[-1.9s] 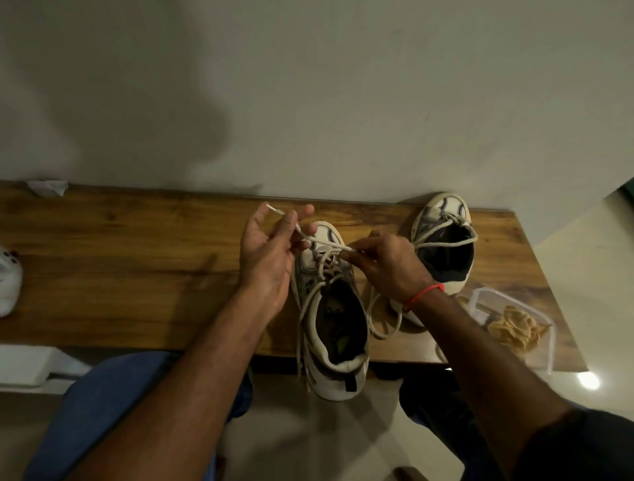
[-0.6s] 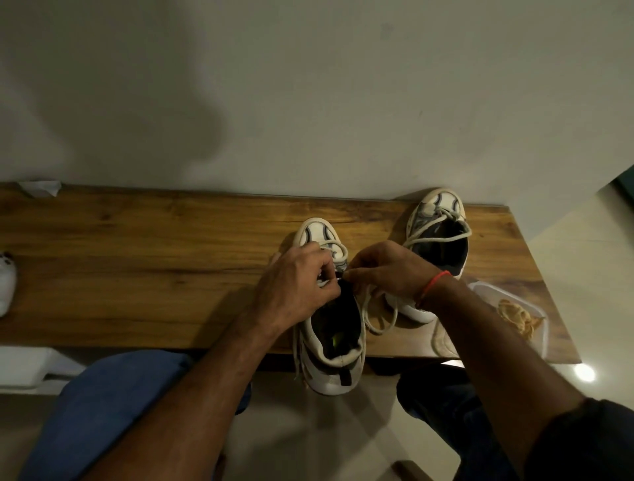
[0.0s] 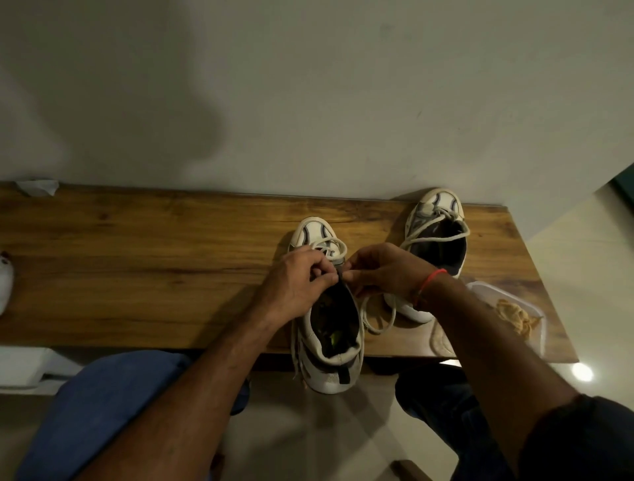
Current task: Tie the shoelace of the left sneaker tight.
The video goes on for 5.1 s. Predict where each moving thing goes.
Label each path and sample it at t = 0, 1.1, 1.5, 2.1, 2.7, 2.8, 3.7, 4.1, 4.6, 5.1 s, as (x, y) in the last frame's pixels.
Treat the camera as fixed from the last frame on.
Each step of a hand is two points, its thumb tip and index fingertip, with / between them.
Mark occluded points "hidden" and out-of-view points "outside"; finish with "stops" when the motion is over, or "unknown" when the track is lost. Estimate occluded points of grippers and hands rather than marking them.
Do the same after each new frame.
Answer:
white sneaker with cream laces: (327, 304) (324, 298) (324, 298) (323, 297) (324, 298) (324, 298) (326, 307) (331, 352) (341, 431) (337, 426)
left hand: (335, 275)/(335, 273) (320, 282)/(294, 234) (321, 281)/(296, 239) (311, 281)/(305, 276) (312, 274)/(314, 269) (311, 272)/(312, 272) (305, 199)/(293, 169) (337, 92)/(293, 31) outside outside
right hand: (347, 276)/(343, 275) (411, 225)/(405, 224) (414, 230)/(407, 217) (351, 270)/(341, 259) (342, 266)/(340, 262) (341, 266)/(340, 263) (341, 216)/(353, 198) (379, 125)/(395, 95) outside outside

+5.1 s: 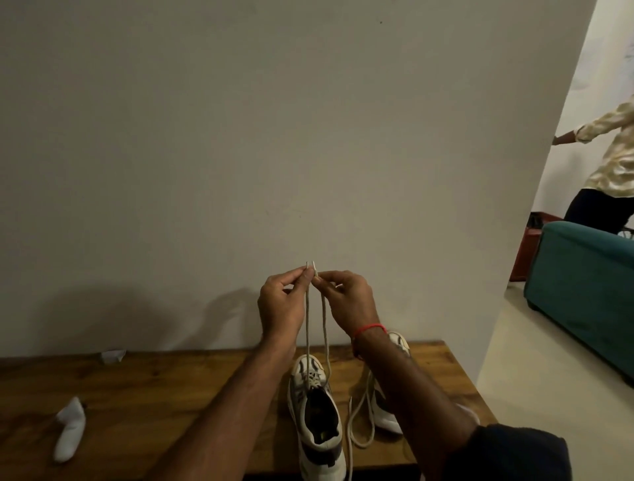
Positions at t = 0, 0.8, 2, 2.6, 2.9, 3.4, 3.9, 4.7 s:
white sneaker with cream laces: (316, 419) (315, 405) stops
left hand: (309, 268)/(304, 264) (309, 361)/(308, 364) (306, 361)/(306, 362) (312, 377)/(308, 372) (317, 382)/(310, 377) (270, 347)/(264, 337) (305, 371)/(311, 376) (310, 351)/(312, 349)
right hand: (310, 274)/(311, 275) (331, 363)/(325, 359) (316, 368)/(315, 378) (315, 373)/(315, 376) (318, 371)/(320, 375) (320, 370)/(318, 373) (317, 373)/(313, 373) (303, 378)/(301, 382)

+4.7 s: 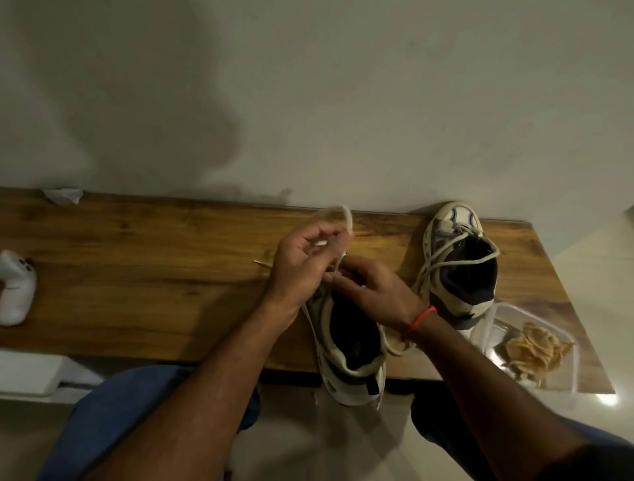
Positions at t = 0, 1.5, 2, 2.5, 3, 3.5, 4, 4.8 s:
left hand: (343, 233)/(346, 230) (322, 270)/(319, 247) (382, 283)/(380, 278) (332, 233)/(341, 235) (367, 257)/(368, 251) (351, 255)/(347, 266) (353, 238)/(356, 247) (362, 304)/(340, 283)
right hand: (327, 273)/(323, 274) (371, 292)/(370, 295) (361, 240)/(353, 268) (376, 266)/(362, 271) (368, 240)/(355, 241) (418, 216)/(398, 225) (413, 221)/(383, 232) (388, 241)/(375, 239)

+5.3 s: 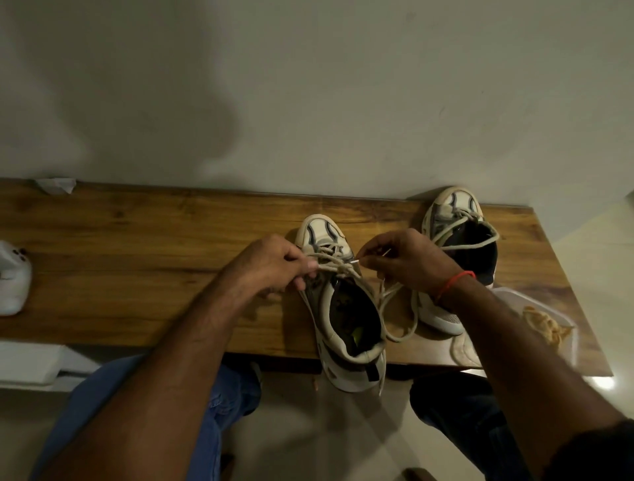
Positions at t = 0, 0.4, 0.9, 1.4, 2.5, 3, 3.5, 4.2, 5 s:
left hand: (316, 261)/(315, 271) (312, 269)/(302, 262) (351, 269)/(341, 269) (289, 217)/(284, 216) (342, 275)/(336, 264) (314, 279)/(319, 275) (304, 280)/(307, 275) (257, 195)/(267, 194) (339, 266)/(338, 263)
right hand: (364, 258)/(358, 256) (356, 263)/(347, 260) (352, 266)/(344, 261) (359, 260)/(352, 257) (354, 265)/(347, 268) (375, 258)/(372, 261) (345, 263)/(335, 243) (343, 273)/(331, 259) (359, 264)/(351, 264)

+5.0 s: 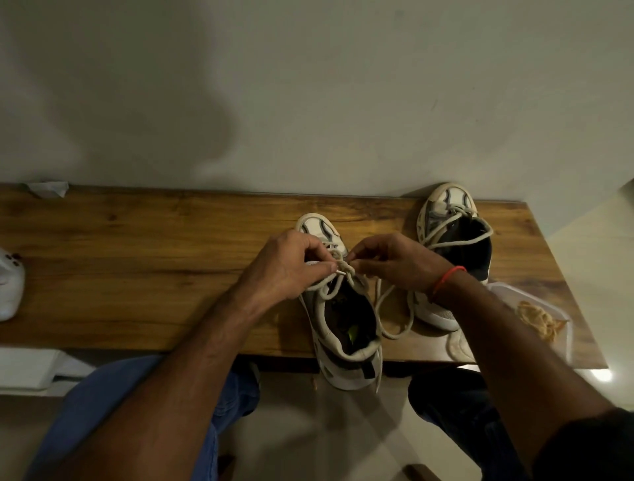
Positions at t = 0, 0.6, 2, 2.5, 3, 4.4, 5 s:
white sneaker with cream laces: (339, 301) (339, 301) (337, 302) (337, 302) (338, 302) (338, 300) (299, 289)
left hand: (334, 265)/(333, 262) (341, 262)/(337, 260) (333, 258)/(343, 256) (320, 253)/(321, 255) (327, 262)/(333, 252) (365, 290)/(324, 236) (295, 280)/(288, 226)
right hand: (354, 262)/(346, 262) (352, 264)/(342, 264) (353, 275)/(360, 275) (364, 281)/(368, 281) (350, 274)/(353, 269) (370, 265)/(350, 222) (346, 285)/(325, 252)

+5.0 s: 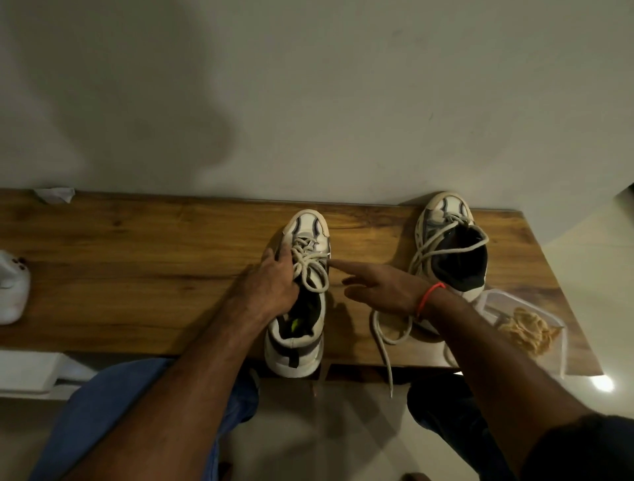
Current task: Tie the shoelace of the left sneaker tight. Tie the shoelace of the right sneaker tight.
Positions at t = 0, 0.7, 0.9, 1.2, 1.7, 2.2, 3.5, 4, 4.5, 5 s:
white sneaker with cream laces: (299, 294) (282, 289) stops
white sneaker with cream laces: (450, 263) (437, 267) (417, 275) (382, 287) (355, 305) stops
left hand: (295, 285)/(288, 232) (278, 284)/(257, 237) (296, 280)/(281, 210) (331, 263)/(342, 233) (331, 265)/(343, 245) (347, 267)/(341, 269) (338, 232)/(346, 222) (342, 236)/(345, 225) (344, 241)/(340, 237) (357, 250)/(345, 235)
right hand: (345, 290)/(324, 258) (406, 275)/(411, 260) (388, 281)/(389, 270) (354, 303)/(354, 292) (373, 265)/(361, 259) (393, 263)/(379, 258) (394, 210)/(385, 219) (376, 225)/(372, 234) (356, 246)/(346, 238) (378, 226)/(377, 230)

